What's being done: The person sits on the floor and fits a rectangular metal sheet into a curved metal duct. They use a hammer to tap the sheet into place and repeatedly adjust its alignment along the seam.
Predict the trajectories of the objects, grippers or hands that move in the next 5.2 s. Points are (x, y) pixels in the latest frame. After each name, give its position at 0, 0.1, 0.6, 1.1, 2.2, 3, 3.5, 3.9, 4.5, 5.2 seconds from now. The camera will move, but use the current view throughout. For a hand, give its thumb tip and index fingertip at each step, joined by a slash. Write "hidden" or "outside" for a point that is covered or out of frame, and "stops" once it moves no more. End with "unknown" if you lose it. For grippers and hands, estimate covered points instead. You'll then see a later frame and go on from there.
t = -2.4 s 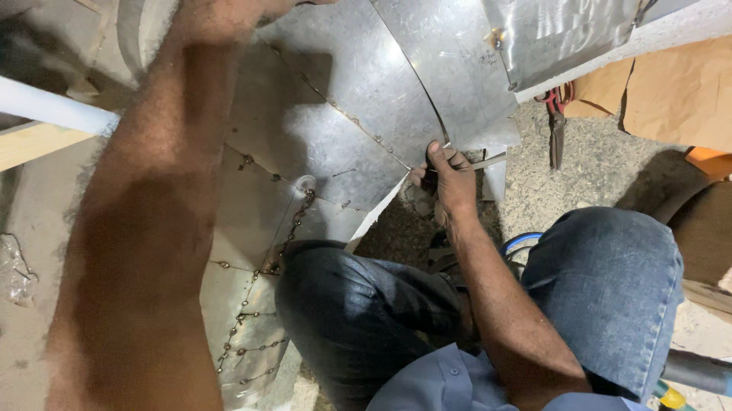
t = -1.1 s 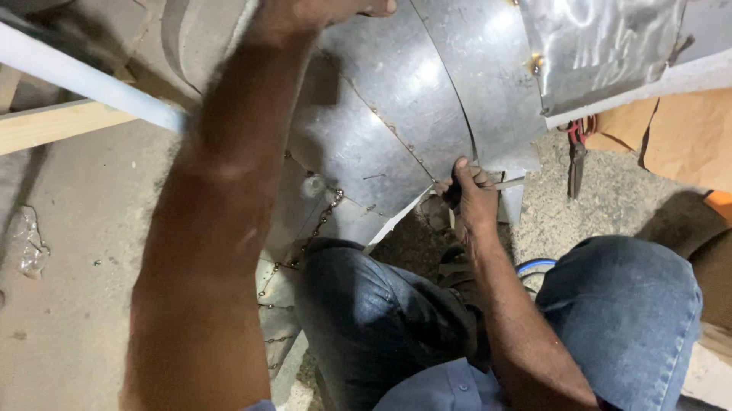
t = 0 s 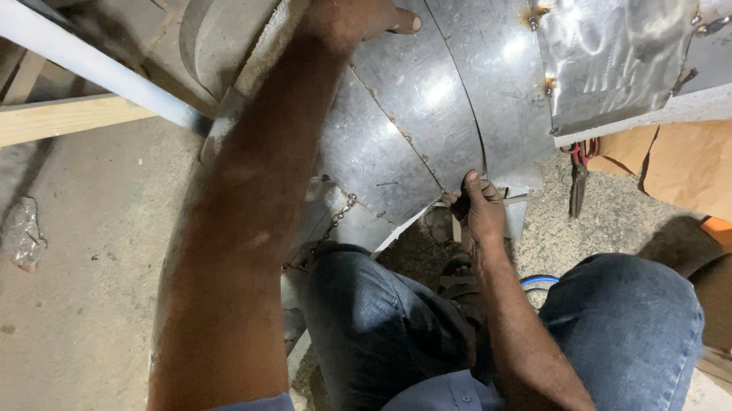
right hand: (474, 174)/(470, 186) (474, 174)/(469, 187) (472, 177)/(469, 190) (469, 178)/(464, 192) (468, 178)/(462, 193) (467, 176)/(463, 189) (464, 177)/(462, 190) (464, 177)/(461, 190) (470, 177)/(452, 196) (472, 178)/(444, 195)

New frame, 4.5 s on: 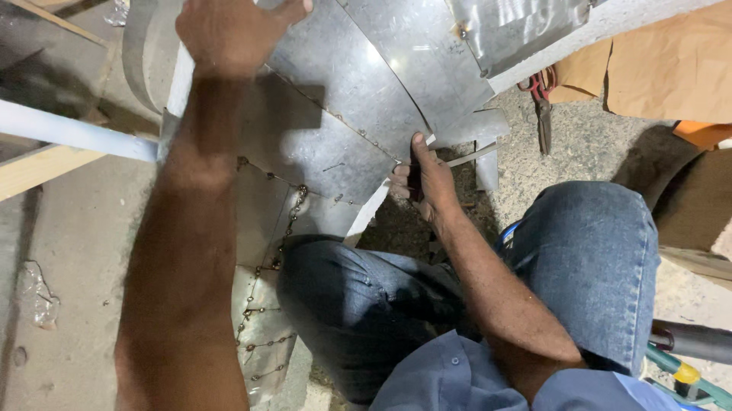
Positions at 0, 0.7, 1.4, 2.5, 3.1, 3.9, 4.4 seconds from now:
curved rectangular metal sheet: (345, 69) (341, 67) (344, 76) (335, 75) (335, 79) (338, 56) (337, 54)
left hand: (306, 7)/outside (283, 36)/(228, 41) (257, 29)/(213, 17) (240, 33)/(238, 35) (238, 33)/(239, 41) (241, 28)/(238, 35) (243, 18)/(245, 14)
right hand: (422, 136)/(413, 159) (422, 136)/(405, 160) (413, 144)/(397, 163) (407, 146)/(401, 164) (409, 147)/(402, 162) (414, 142)/(405, 153) (413, 142)/(405, 156)

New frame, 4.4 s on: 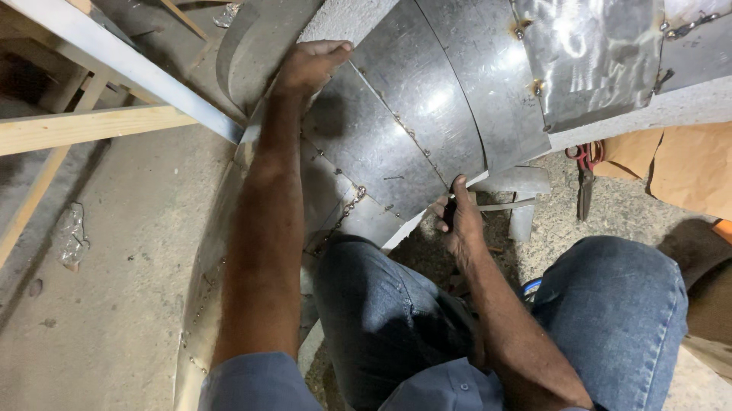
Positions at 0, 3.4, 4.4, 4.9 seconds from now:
curved rectangular metal sheet: (419, 88) (422, 107) (419, 97) (418, 100)
left hand: (354, 43)/(353, 41) (347, 46)/(342, 45) (344, 57)/(341, 55) (346, 56)/(345, 53)

